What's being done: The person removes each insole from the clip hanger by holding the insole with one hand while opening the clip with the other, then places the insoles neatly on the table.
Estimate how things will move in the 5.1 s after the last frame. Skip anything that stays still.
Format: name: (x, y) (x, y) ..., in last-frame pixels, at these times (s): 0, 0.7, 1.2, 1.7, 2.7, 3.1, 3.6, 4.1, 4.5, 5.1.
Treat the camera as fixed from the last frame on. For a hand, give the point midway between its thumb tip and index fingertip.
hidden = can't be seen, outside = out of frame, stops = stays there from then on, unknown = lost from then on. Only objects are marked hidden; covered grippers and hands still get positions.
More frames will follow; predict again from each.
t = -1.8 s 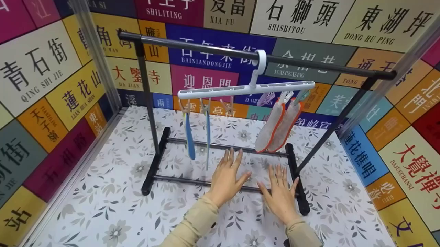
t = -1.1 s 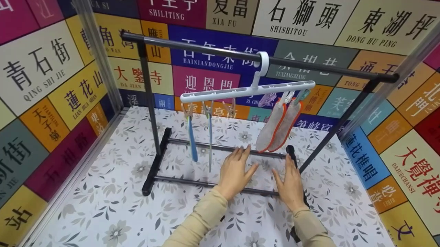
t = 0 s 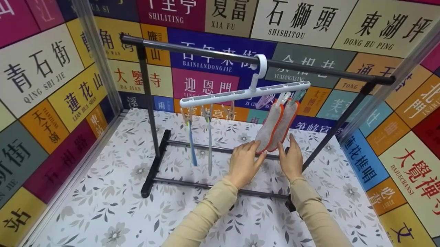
red and grey insole: (283, 127) (283, 127) (284, 125) (284, 131) (289, 153) (283, 178) (284, 179) (285, 178) (297, 181) (305, 183)
left hand: (267, 143) (276, 139) (277, 140) (283, 141) (302, 138) (307, 130) (309, 132) (307, 135) stops
right hand: (289, 135) (284, 131) (282, 136) (281, 148) (280, 170) (280, 175) (281, 178) (289, 186) (297, 195) (310, 196)

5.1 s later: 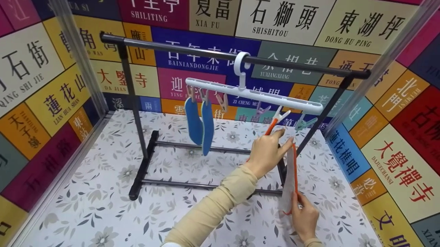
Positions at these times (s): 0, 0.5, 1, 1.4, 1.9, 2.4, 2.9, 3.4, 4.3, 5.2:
red and grey insole: (291, 177) (304, 182) (312, 185) (308, 188) (296, 185) (295, 181) (295, 180) (296, 180) (300, 185) (300, 185)
left hand: (293, 132) (279, 144) (258, 152) (246, 155) (239, 156) (236, 157) (235, 158) (234, 159) (240, 154) (249, 136)
right hand: (297, 190) (312, 193) (321, 196) (319, 193) (304, 192) (303, 190) (302, 189) (300, 183) (275, 165) (264, 143)

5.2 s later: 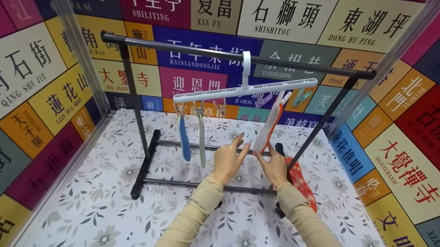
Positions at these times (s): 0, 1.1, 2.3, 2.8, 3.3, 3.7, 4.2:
red and grey insole: (268, 129) (269, 126) (267, 155) (266, 161) (270, 163) (277, 171) (289, 171)
left hand: (251, 135) (261, 124) (282, 118) (286, 119) (285, 119) stops
right hand: (266, 143) (263, 146) (260, 166) (264, 167) (269, 168) (279, 180) (296, 188)

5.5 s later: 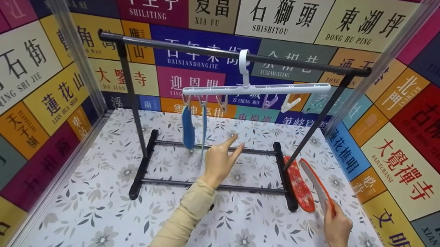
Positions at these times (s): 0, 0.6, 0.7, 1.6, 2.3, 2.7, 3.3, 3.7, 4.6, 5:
red and grey insole: (317, 186) (311, 177) (309, 176) (299, 179) (300, 179) (302, 183) stops
blue and pale green insole: (204, 131) (204, 131) (204, 131) (204, 131) (204, 131) (204, 131) (204, 131) (204, 131) (213, 150) (210, 153)
left hand: (245, 137) (236, 150) (236, 152) (232, 157) (226, 159) (223, 158) (220, 144) (220, 133) (214, 120) (213, 119)
right hand: (332, 197) (323, 182) (320, 179) (306, 182) (301, 181) (279, 175) (237, 167) (221, 164) (217, 166) (216, 171)

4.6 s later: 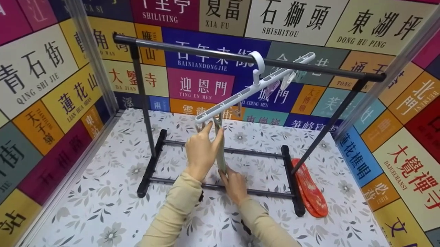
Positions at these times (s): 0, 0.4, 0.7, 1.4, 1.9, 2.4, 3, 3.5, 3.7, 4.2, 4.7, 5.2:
blue and pale green insole: (221, 151) (218, 154) (217, 160) (213, 163) (218, 166) (228, 177) (256, 180) (279, 187) (284, 188) (306, 198) (334, 207) (338, 189)
left hand: (222, 122) (221, 120) (224, 121) (220, 119) (220, 119) (218, 118) (215, 119) (217, 132) (218, 141) (218, 156) (219, 169) (219, 177)
right hand: (225, 167) (223, 172) (220, 174) (220, 179) (226, 186) (244, 196) (275, 203) (298, 210) (305, 211) (330, 216) (357, 227) (358, 205)

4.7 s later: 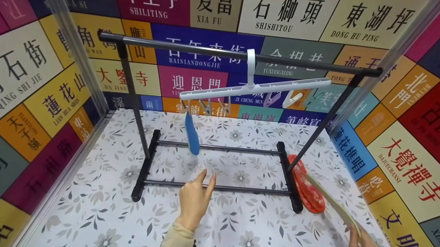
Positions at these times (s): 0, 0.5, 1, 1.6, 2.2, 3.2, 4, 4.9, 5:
blue and pale green insole: (333, 204) (336, 186) (324, 178) (322, 174) (321, 177) (322, 182) stops
left hand: (215, 170) (216, 178) (210, 180) (207, 180) (207, 181) (198, 174) (181, 147) (178, 138) (178, 138)
right hand: (354, 222) (355, 200) (339, 188) (333, 188) (329, 188) (320, 181) (253, 163) (209, 132) (207, 131)

